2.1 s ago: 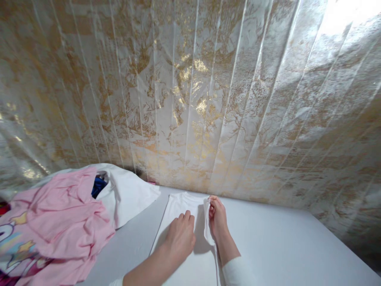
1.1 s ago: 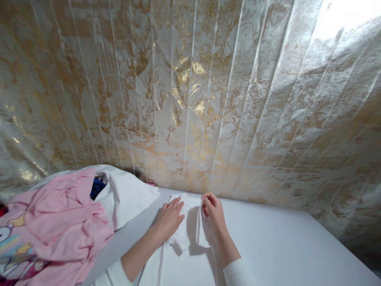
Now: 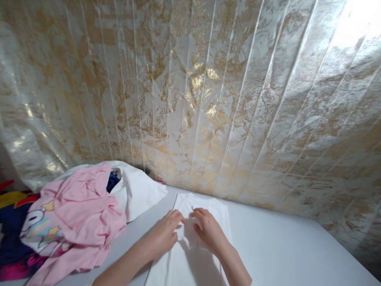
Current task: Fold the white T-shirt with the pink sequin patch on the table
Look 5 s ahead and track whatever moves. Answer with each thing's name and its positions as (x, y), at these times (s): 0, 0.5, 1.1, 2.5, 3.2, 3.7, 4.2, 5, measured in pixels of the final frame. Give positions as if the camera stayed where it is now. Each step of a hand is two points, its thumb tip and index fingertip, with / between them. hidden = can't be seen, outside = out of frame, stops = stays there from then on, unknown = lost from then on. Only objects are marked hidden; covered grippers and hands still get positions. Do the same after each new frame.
white T-shirt with pink sequin patch: (189, 254) (191, 239) (190, 238) (197, 236) (197, 237) (196, 237) (194, 242) (192, 241)
left hand: (172, 232)/(186, 224) (186, 199)/(188, 200) (184, 195)/(186, 198) (198, 220)/(198, 211) (191, 209)/(196, 200) (197, 211)/(205, 208) (202, 224)/(208, 210) (195, 220)/(199, 206)
right hand: (200, 223)/(190, 214) (200, 199)/(200, 207) (201, 210)/(198, 208) (208, 206)/(200, 205) (217, 199)/(217, 199) (210, 199)/(208, 198) (203, 227)/(203, 211) (206, 260)/(197, 231)

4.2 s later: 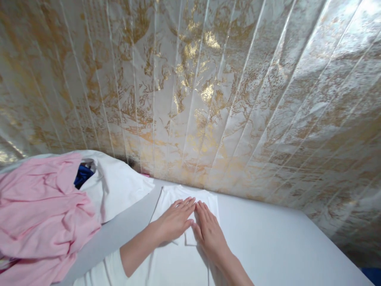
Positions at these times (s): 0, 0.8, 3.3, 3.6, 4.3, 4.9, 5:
white T-shirt with pink sequin patch: (182, 248) (180, 257) stops
left hand: (193, 221)/(199, 206) (184, 217)/(189, 202) unknown
right hand: (194, 225)/(194, 206) (195, 261)/(186, 229) (189, 221)/(194, 203) (194, 218)/(195, 202) (199, 215)/(197, 201) (195, 229)/(197, 211) (195, 248)/(197, 224)

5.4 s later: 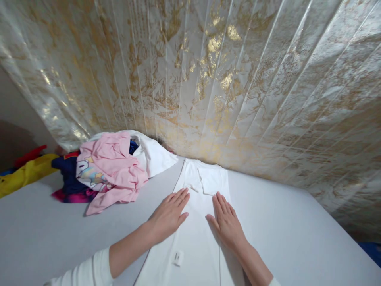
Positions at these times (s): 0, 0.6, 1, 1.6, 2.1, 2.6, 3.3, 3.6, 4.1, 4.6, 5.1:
white T-shirt with pink sequin patch: (198, 218) (198, 218) (199, 221) (197, 225) (197, 230) (197, 231) (199, 225) (199, 225) (199, 214) (198, 211) (198, 206)
left hand: (187, 213)/(191, 197) (184, 242)/(187, 217) (190, 229)/(190, 208) (178, 233)/(184, 213) (167, 239)/(178, 224) (168, 241)/(178, 224) (188, 251)/(195, 223) (182, 270)/(193, 235) (228, 259)/(236, 242) (231, 243)/(234, 239) (224, 237)/(228, 226)
right hand: (208, 215)/(213, 199) (204, 243)/(210, 220) (210, 232)/(214, 212) (198, 264)/(195, 232) outside outside (204, 246)/(203, 222) (214, 221)/(216, 204) (229, 182)/(226, 176) (220, 173)/(221, 170) (220, 183)/(217, 175)

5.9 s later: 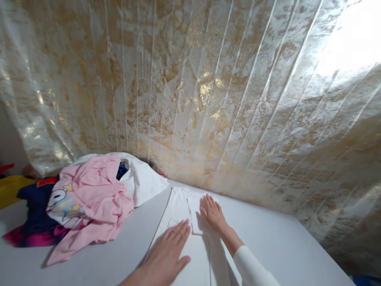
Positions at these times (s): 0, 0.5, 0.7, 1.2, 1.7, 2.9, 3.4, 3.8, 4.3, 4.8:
white T-shirt with pink sequin patch: (192, 242) (192, 242) (192, 242) (187, 231) (186, 237) (191, 239) (191, 239) (191, 239) (189, 237) (191, 234)
left hand: (188, 256)/(193, 230) (177, 251)/(176, 222) (177, 250)/(176, 221) (173, 187)/(173, 187) (173, 186)/(176, 182) (201, 227)/(203, 229) (202, 222)/(203, 213) (190, 204)/(189, 202) (189, 199)/(189, 200) (188, 196)/(188, 198)
right hand: (201, 208)/(202, 197) (173, 198)/(173, 189) (176, 194)/(175, 185) (187, 219)/(186, 205) (191, 215)/(189, 203) (209, 205)/(209, 195) (211, 207)/(209, 198) (198, 212)/(203, 200) (197, 212)/(202, 200) (194, 215)/(201, 201)

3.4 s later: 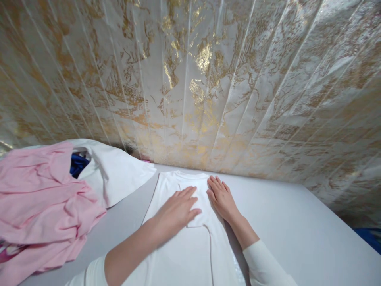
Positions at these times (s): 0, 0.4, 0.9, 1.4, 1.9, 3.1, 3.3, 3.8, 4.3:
left hand: (198, 213)/(199, 201) (183, 191)/(181, 190) (181, 186)/(182, 187) (179, 183)/(180, 185) (187, 193)/(193, 192) (183, 196)/(184, 181) (177, 196)/(174, 181) (176, 192)/(173, 178) (177, 193)/(174, 177)
right hand: (209, 191)/(206, 181) (194, 199)/(199, 184) (192, 200)/(198, 185) (189, 203)/(196, 185) (194, 197)/(203, 178) (202, 192)/(207, 179) (200, 192)/(207, 179) (215, 188)/(215, 177) (203, 194)/(210, 182)

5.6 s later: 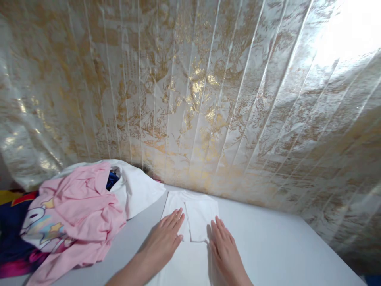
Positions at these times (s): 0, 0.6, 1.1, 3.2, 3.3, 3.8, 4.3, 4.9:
white T-shirt with pink sequin patch: (189, 246) (189, 246) (189, 246) outside (187, 276) (186, 241) stops
left hand: (179, 235)/(186, 217) (187, 269)/(194, 240) outside/(178, 278) outside (157, 238)/(160, 242) (172, 200)/(170, 198) (166, 217)/(162, 197) (144, 256)/(162, 236)
right hand: (211, 239)/(209, 223) outside/(211, 269) outside outside (228, 248)/(223, 244) (215, 208)/(213, 205) (218, 219)/(217, 208) (221, 253)/(217, 245)

